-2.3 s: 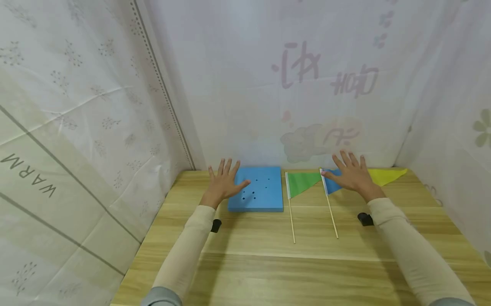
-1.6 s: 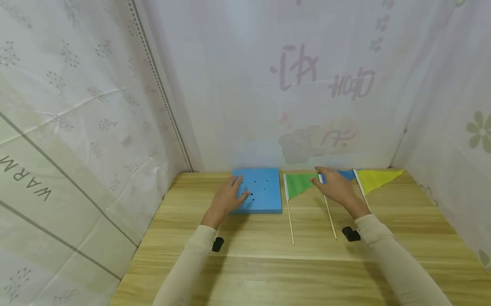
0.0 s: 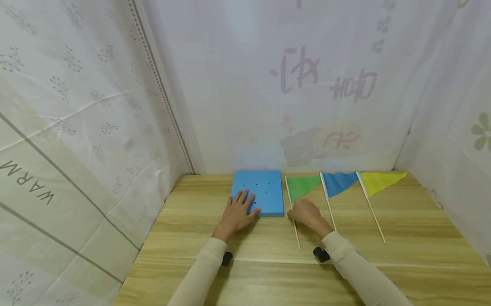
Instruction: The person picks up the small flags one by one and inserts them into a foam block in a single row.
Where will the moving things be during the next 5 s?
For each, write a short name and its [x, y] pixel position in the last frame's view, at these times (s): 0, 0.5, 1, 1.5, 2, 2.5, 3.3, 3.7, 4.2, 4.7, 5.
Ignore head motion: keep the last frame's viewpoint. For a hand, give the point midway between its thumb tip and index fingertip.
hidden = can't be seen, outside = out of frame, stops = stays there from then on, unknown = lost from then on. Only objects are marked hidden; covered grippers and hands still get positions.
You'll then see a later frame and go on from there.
small green pennant flag: [296, 189] [295, 189] [296, 184] [296, 179] [290, 175] [292, 166] [294, 147] [292, 139] [284, 127] [272, 120] [267, 118]
right hand: [289, 216] [288, 218] [289, 215] [289, 208] [291, 201] [291, 193] [288, 183] [283, 174] [273, 163] [260, 156] [255, 154]

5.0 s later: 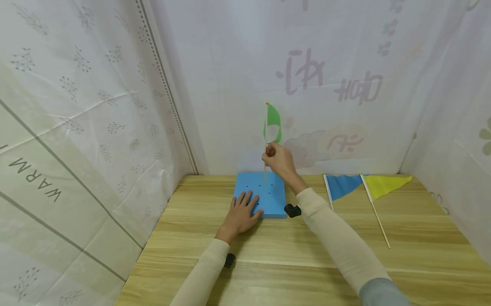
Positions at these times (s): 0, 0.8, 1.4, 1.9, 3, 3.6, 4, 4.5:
small green pennant flag: [272, 120] [253, 120] [244, 129] [242, 136] [236, 144] stops
right hand: [259, 155] [245, 153] [240, 158] [237, 163] [236, 168] [263, 165] [296, 161] [325, 170]

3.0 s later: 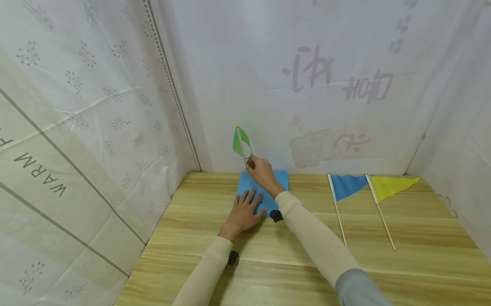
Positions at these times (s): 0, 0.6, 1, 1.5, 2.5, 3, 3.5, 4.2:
right hand: [240, 166] [268, 163] [301, 160] [330, 170] [335, 213] [338, 217] [338, 218] [335, 212]

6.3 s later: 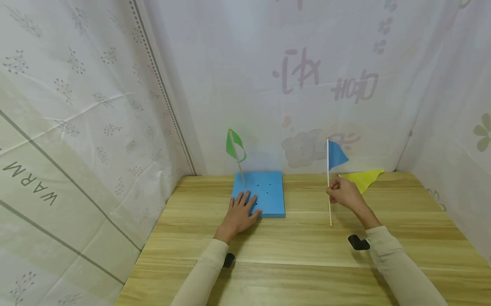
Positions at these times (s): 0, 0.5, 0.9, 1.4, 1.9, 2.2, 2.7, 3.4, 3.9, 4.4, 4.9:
small blue pennant flag: [334, 156] [333, 150] [329, 144] [323, 137] [313, 133] [307, 129] [297, 125] [281, 123] [272, 125] [263, 125] [259, 126]
right hand: [323, 191] [320, 185] [316, 180] [308, 175] [300, 170] [294, 167] [286, 163] [271, 160] [262, 162] [253, 161] [249, 161]

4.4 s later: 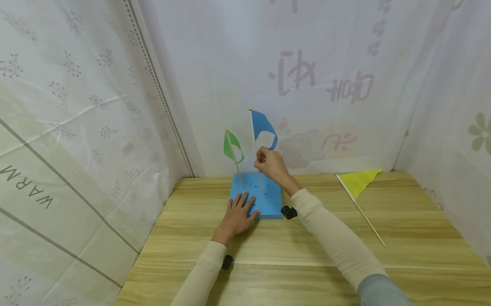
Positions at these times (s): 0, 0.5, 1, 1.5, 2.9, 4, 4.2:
small blue pennant flag: [260, 126] [256, 128] [258, 132] [258, 135] [259, 139] [258, 143] [258, 143]
right hand: [251, 162] [246, 162] [247, 164] [247, 166] [250, 170] [312, 178] [323, 181]

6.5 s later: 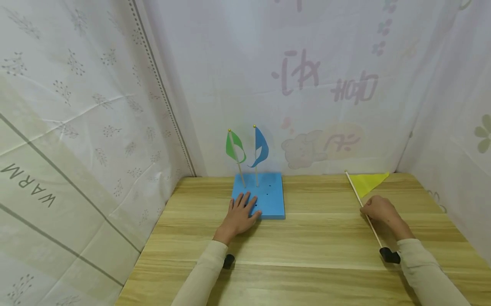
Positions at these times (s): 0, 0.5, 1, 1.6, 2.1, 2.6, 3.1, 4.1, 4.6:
small yellow pennant flag: [362, 184] [364, 180] [363, 170] [369, 152] [363, 151] [364, 140] [357, 142] [328, 130] [318, 126]
right hand: [364, 214] [362, 210] [359, 199] [358, 190] [356, 186] [349, 180] [340, 173] [314, 163] [304, 160]

